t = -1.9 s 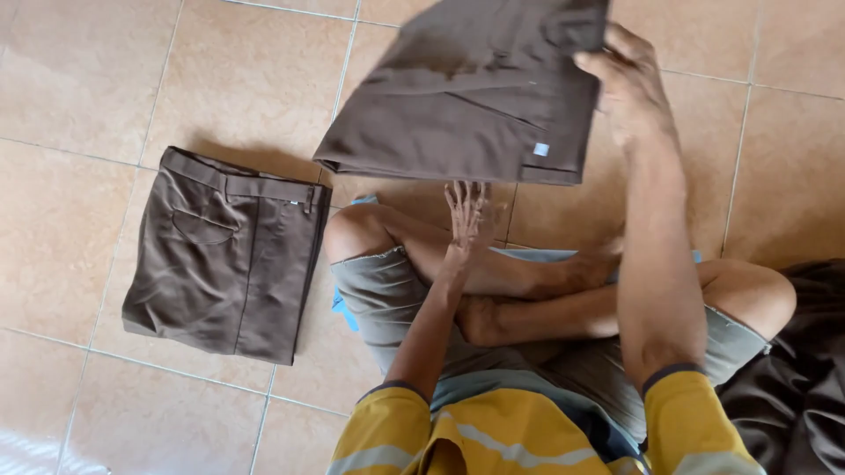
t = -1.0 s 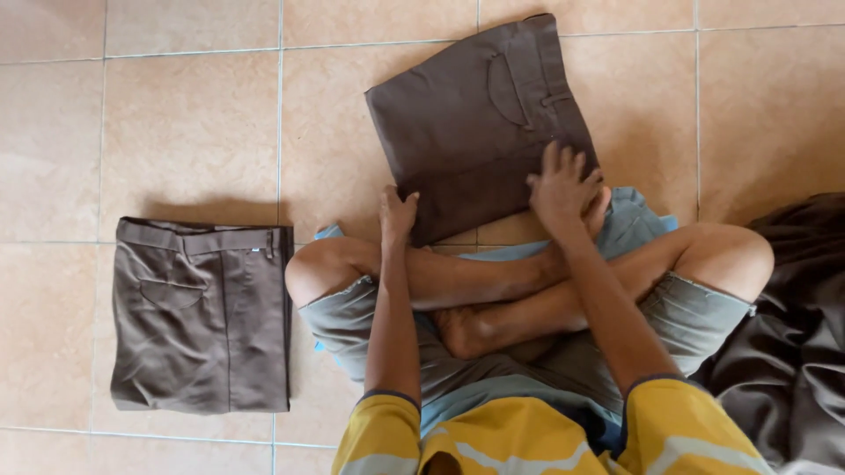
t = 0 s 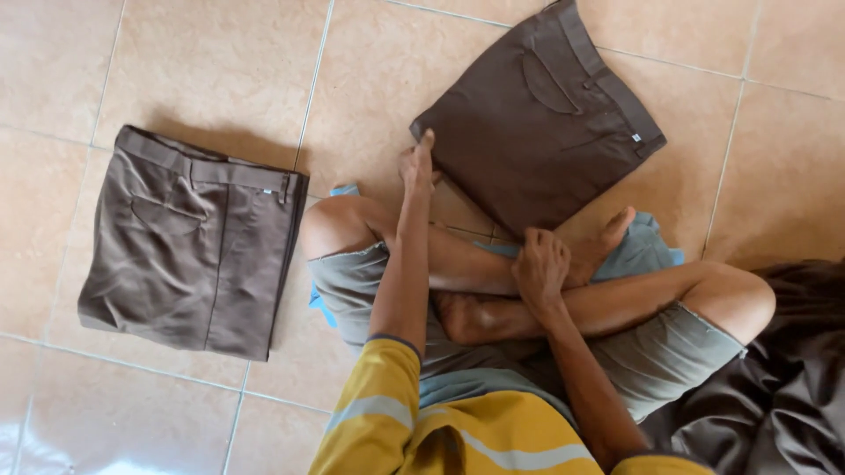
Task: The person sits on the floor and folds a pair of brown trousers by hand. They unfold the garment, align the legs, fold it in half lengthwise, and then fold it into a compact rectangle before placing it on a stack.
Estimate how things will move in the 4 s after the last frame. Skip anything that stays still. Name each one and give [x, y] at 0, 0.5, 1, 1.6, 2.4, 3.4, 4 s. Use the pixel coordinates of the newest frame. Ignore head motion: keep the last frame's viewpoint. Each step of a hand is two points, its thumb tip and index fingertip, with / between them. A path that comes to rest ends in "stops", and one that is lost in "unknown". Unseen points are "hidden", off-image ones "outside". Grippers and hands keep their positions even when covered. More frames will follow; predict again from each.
folded brown trousers: [537, 121] [537, 125] [538, 127] [485, 124] [500, 140] [516, 140] [516, 136]
left hand: [432, 129]/[424, 145] [422, 125]/[415, 131] [475, 187]/[438, 160] [462, 182]/[422, 139] [476, 188]/[434, 139] [496, 206]/[485, 141] [482, 183]/[455, 129]
right hand: [527, 250]/[531, 239] [527, 259]/[521, 256] [523, 253]/[517, 240] [551, 183]/[568, 179] [552, 186]/[577, 182] [502, 193]/[535, 152] [531, 182]/[569, 159]

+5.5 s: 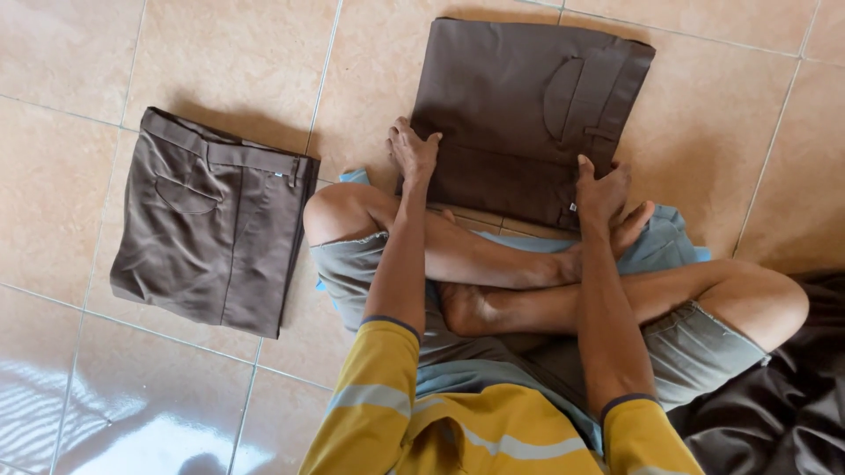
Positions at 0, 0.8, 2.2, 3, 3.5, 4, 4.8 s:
folded brown trousers: [526, 119] [473, 116] [174, 225] [184, 224] stops
brown trousers: hidden hidden hidden hidden outside outside [790, 247]
left hand: [439, 136]/[406, 123] [388, 137]/[370, 112] [239, 270]/[185, 290] [236, 261]/[175, 273] [542, 173]/[520, 96] outside [702, 219]/[714, 185]
right hand: [579, 156]/[614, 162] [556, 87]/[571, 83] [246, 205]/[227, 160] [286, 157]/[291, 124] [743, 277]/[809, 269] outside [620, 284]/[676, 253]

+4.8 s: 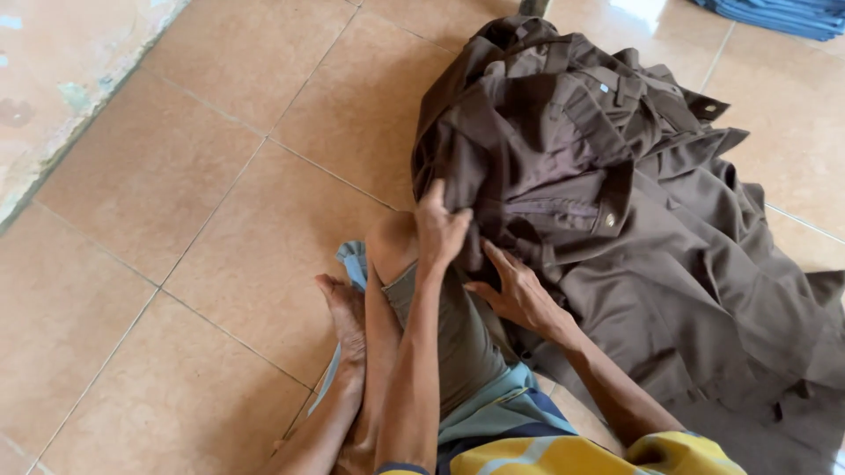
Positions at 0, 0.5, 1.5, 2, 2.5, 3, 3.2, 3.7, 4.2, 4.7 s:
brown trousers: [548, 185] [602, 217] [398, 211] [353, 205] [374, 218] [380, 263] [378, 259] [391, 263] [361, 262] [364, 280]
left hand: [467, 212]/[458, 189] [554, 198]/[551, 184] [339, 269]/[318, 288] [306, 269]/[300, 288] [308, 262]/[303, 273] [317, 201]/[295, 192] [381, 249]/[353, 234] [396, 261]/[369, 249] [407, 299]/[367, 257] [358, 324]/[351, 309]
right hand: [467, 282]/[482, 238] [627, 270]/[650, 265] [450, 207]/[496, 158] [382, 165]/[376, 159] [401, 246]/[413, 239] [363, 414]/[384, 392] [364, 408]/[397, 390] [445, 244]/[434, 199] [408, 291]/[395, 280] [369, 338]/[343, 324]

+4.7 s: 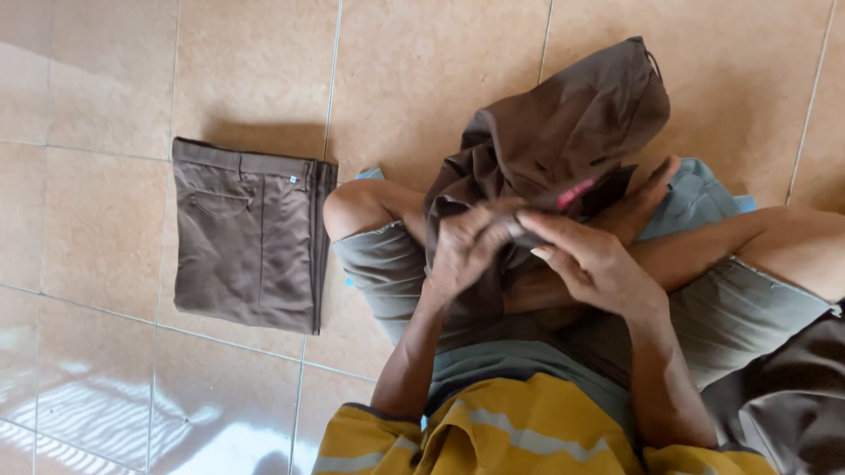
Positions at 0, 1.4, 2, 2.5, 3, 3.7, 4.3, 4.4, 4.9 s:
brown trousers: [528, 172] [526, 172] [531, 178] [519, 183] [469, 147] [555, 100] [575, 104] [577, 106] [604, 107]
left hand: [525, 225]/[524, 204] [597, 200]/[606, 180] [562, 149]/[562, 139] [580, 168]/[585, 150] [373, 88]/[370, 91] [351, 116]/[348, 120] [348, 121]/[343, 126] [337, 126]/[331, 128] [336, 122]/[332, 129]
right hand: [534, 249]/[516, 219] [630, 198]/[633, 200] [639, 244]/[656, 238] [617, 193]/[611, 168] [501, 206]/[554, 150] [675, 81]/[754, 60] [612, 189]/[635, 172] [653, 151]/[671, 153] [575, 162]/[608, 137]

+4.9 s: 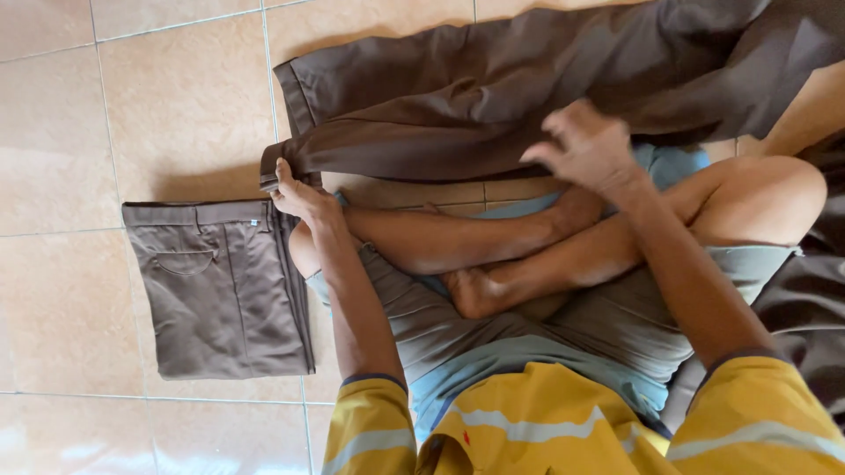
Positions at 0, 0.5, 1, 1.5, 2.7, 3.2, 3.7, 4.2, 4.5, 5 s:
brown trousers: [541, 92] [540, 101] [539, 102] [531, 92] [575, 82] [450, 60] [430, 85] [468, 32] [453, 73] [443, 64]
left hand: [279, 159]/[278, 166] [285, 159]/[280, 159] [284, 157]/[282, 157] [279, 159]/[280, 164] [571, 131]/[540, 87] [321, 89]/[319, 61] [307, 88]/[311, 84] [292, 136]/[289, 126] [352, 158]/[352, 145] [378, 152]/[359, 124]
right hand: [522, 155]/[549, 124] [546, 136]/[549, 92] [574, 170]/[554, 159] [576, 125]/[572, 116] [602, 103]/[592, 88] [619, 100]/[622, 82] [632, 80]/[620, 68] [642, 59]/[637, 55] [599, 105]/[597, 81] [592, 103]/[586, 94]

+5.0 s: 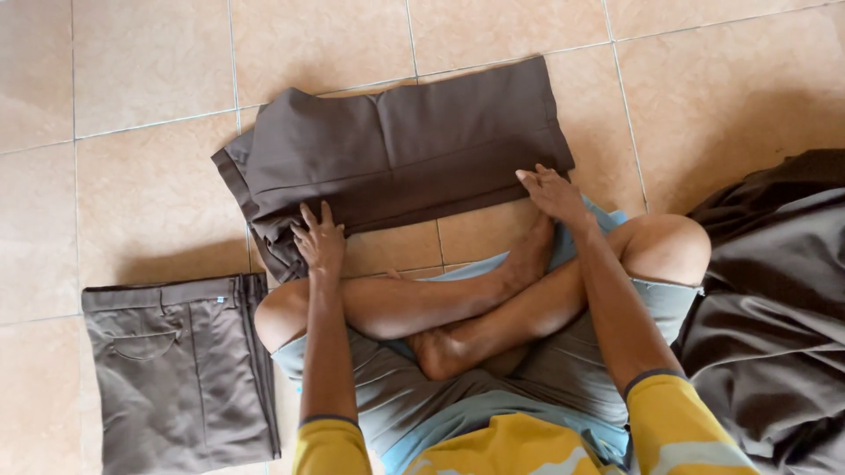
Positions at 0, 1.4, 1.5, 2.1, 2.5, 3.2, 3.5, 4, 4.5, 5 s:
brown trousers: [396, 152] [402, 153] [402, 152] [397, 155] [398, 161] [395, 161] [354, 167] [365, 160] [448, 155] [456, 150]
left hand: [342, 227]/[324, 203] [372, 224]/[374, 224] [371, 224]/[375, 225] [354, 232]/[350, 226] [378, 225]/[368, 218] [403, 235]/[406, 201] [413, 239]/[414, 207] [421, 237]/[419, 208] [426, 238]/[413, 201] [410, 234]/[407, 230]
right hand: [524, 180]/[519, 173] [568, 157]/[582, 163] [566, 158]/[582, 160] [560, 163]/[571, 161] [567, 167]/[587, 160] [557, 142]/[564, 133] [438, 150]/[439, 147] [504, 151]/[512, 142] [588, 153]/[624, 140] [583, 160]/[607, 124]

